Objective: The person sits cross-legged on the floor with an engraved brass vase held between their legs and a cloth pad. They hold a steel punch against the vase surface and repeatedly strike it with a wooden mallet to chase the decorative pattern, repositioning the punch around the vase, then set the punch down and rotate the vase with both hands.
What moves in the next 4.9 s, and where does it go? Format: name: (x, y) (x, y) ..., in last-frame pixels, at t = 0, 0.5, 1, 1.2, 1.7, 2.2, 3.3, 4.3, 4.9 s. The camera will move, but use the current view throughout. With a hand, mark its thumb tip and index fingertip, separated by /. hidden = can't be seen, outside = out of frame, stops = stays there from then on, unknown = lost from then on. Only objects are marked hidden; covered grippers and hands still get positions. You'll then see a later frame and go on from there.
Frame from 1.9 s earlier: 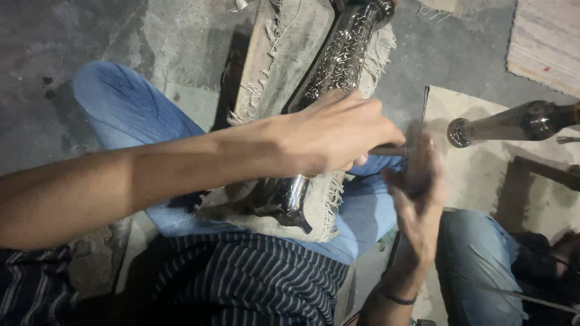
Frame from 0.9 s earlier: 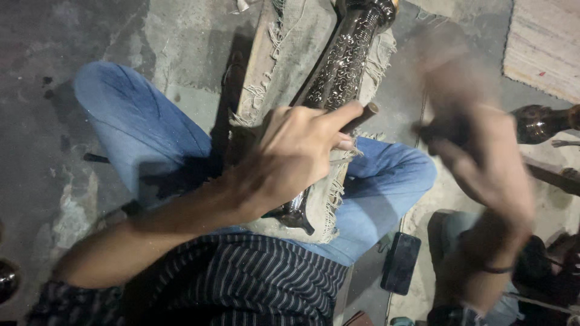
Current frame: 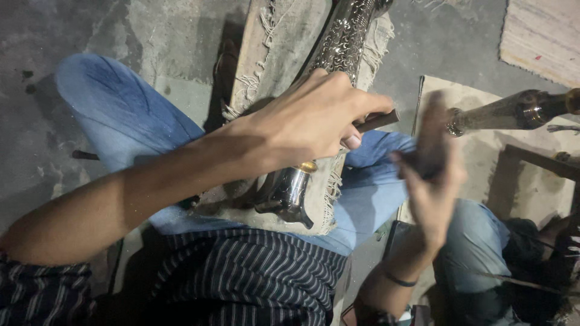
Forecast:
steel punch: (373, 123) (376, 132) (375, 141) (376, 149) (377, 127) (383, 130) (363, 113) (258, 69) (356, 121)
wooden mallet stick: (431, 138) (424, 149) (428, 166) (439, 176) (421, 162) (462, 140) (418, 82) (415, 139) (401, 161)
left hand: (337, 122)/(386, 101) (346, 131)/(386, 118) (339, 143)/(389, 126) (344, 143)/(385, 131) (347, 125)/(386, 112) (340, 126)/(392, 115) (327, 120)/(366, 98) (275, 79)/(270, 67) (347, 138)/(372, 104)
right hand: (398, 151)/(443, 118) (401, 161)/(463, 133) (384, 176)/(428, 147) (389, 181)/(441, 164) (387, 169)/(411, 153) (427, 157)/(476, 122) (427, 106)/(445, 59) (383, 152)/(412, 124) (373, 163)/(389, 154)

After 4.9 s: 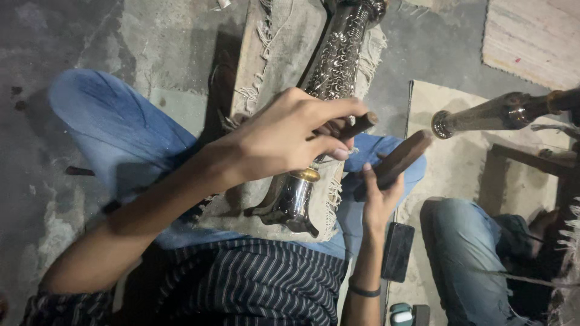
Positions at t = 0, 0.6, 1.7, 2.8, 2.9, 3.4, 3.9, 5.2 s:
steel punch: (353, 129) (363, 127) (358, 123) (367, 126) (366, 124) (347, 113) (332, 108) (344, 115)
wooden mallet stick: (395, 164) (413, 127) (411, 163) (460, 93) (430, 106) (376, 85) (350, 62) (471, 106)
left hand: (346, 146)/(369, 111) (338, 136)/(374, 113) (344, 131)/(371, 108) (347, 137)/(362, 123) (347, 135)/(368, 119) (334, 125)/(349, 98) (324, 120)/(334, 95) (325, 122)/(351, 100)
right hand: (368, 166)/(383, 157) (419, 147)/(450, 119) (378, 165)/(405, 152) (412, 119)/(427, 84) (428, 112)/(443, 83) (392, 104)/(384, 48) (379, 81)/(379, 29) (418, 124)/(453, 89)

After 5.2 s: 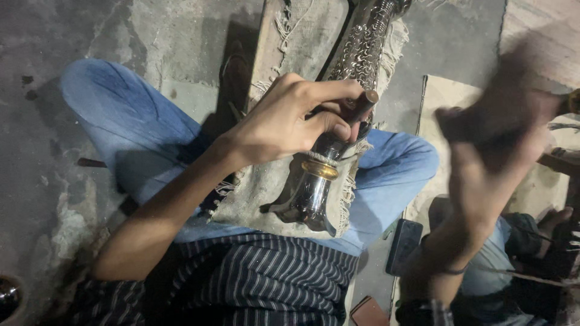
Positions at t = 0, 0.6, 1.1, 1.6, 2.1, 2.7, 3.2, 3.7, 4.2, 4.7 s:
steel punch: (361, 110) (350, 110) (330, 97) (338, 102) (361, 126) (347, 106) (346, 108) (344, 102) (335, 102) (316, 99)
wooden mallet stick: (497, 104) (396, 93) (368, 42) (448, 18) (403, 95) (492, 60) (482, 40) (504, 22) (418, 22) (437, 171)
left hand: (341, 117)/(369, 96) (343, 123)/(350, 120) (336, 119)/(334, 106) (335, 121)/(338, 108) (346, 136)/(357, 127) (343, 120)/(356, 110) (336, 120)/(350, 113) (335, 117)/(349, 107) (331, 121)/(334, 115) (325, 125)/(325, 100)
right hand: (437, 122)/(478, 87) (430, 104)/(442, 77) (400, 73)/(387, 27) (406, 71)/(404, 44) (436, 113)/(441, 84) (422, 113)/(481, 48) (424, 69)/(450, 10) (430, 67)/outside (409, 83)/(399, 31) (398, 174)/(428, 152)

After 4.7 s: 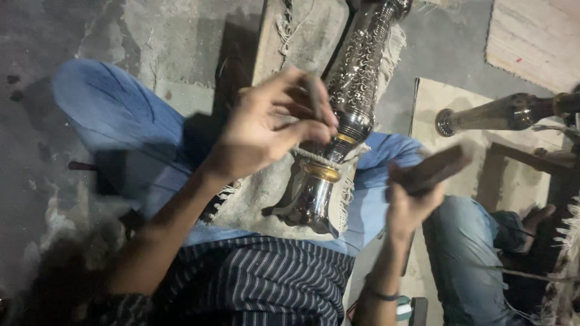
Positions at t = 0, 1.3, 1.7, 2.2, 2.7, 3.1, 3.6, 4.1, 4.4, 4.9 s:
steel punch: (317, 102) (352, 140) (333, 116) (350, 137) (357, 139) (339, 138) (370, 139) (383, 140) (383, 144) (373, 125)
wooden mallet stick: (430, 172) (410, 138) (410, 190) (388, 160) (496, 140) (393, 138) (418, 152) (404, 153) (418, 156) (409, 109)
left hand: (326, 128)/(326, 104) (322, 130)/(352, 134) (327, 124)/(349, 109) (343, 143)/(354, 129) (336, 144)/(354, 128) (324, 146)/(329, 141) (337, 141)/(383, 125) (345, 133)/(392, 129) (350, 133)/(392, 133) (346, 122)/(380, 115)
right hand: (392, 175)/(421, 153) (424, 161)/(443, 126) (371, 183)/(395, 168) (357, 169)/(371, 157) (428, 163)/(467, 132) (435, 159)/(445, 119) (403, 174)/(428, 142) (375, 167)/(401, 151) (388, 165)/(427, 143) (429, 142)/(446, 94)

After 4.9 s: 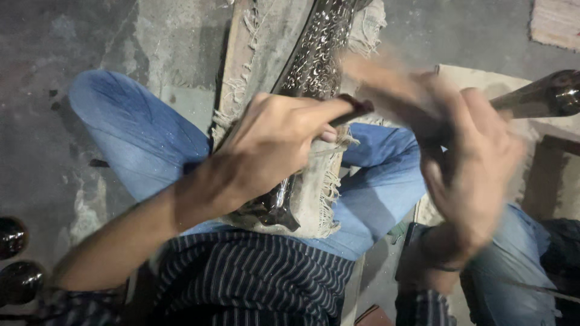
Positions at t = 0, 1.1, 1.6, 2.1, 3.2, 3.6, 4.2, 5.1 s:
steel punch: (350, 114) (319, 127) (312, 92) (371, 123) (342, 107) (319, 105) (303, 102) (347, 101)
wooden mallet stick: (399, 95) (371, 103) (486, 105) (432, 149) (396, 74) (371, 68) (412, 31) (445, 48)
left hand: (322, 112)/(356, 102) (309, 120)/(317, 119) (311, 104)/(322, 94) (332, 112)/(386, 100) (321, 109)/(344, 93) (311, 116)/(316, 91) (310, 116)/(306, 92) (328, 111)/(344, 82)
right hand: (428, 132)/(437, 74) (439, 110)/(440, 64) (432, 146)/(481, 104) (383, 166)/(407, 149) (454, 96)/(446, 40) (437, 75)/(421, 17) (451, 78)/(451, 38) (449, 78)/(495, 18)

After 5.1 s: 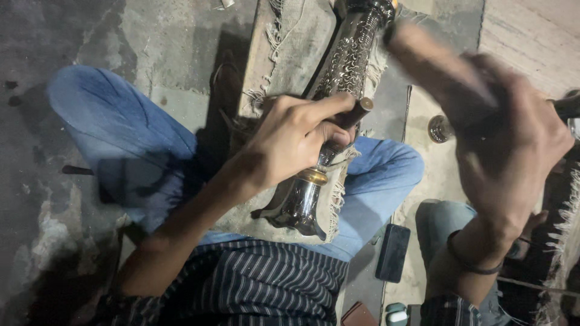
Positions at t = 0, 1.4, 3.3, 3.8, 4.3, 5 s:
steel punch: (353, 116) (318, 119) (313, 106) (299, 109) (302, 112) (307, 105)
wooden mallet stick: (446, 80) (355, 86) (377, 29) (322, 20) (304, 72) (383, 26)
left hand: (335, 125)/(352, 99) (319, 126)/(319, 120) (321, 121)/(319, 118) (308, 122)/(305, 116) (308, 124)/(305, 124) (313, 121)/(315, 123)
right hand: (445, 104)/(491, 62) (424, 82)/(402, 47) (375, 29)/(397, 26) (372, 39)/(366, 17) (365, 44)/(350, 18) (398, 38)/(400, 20)

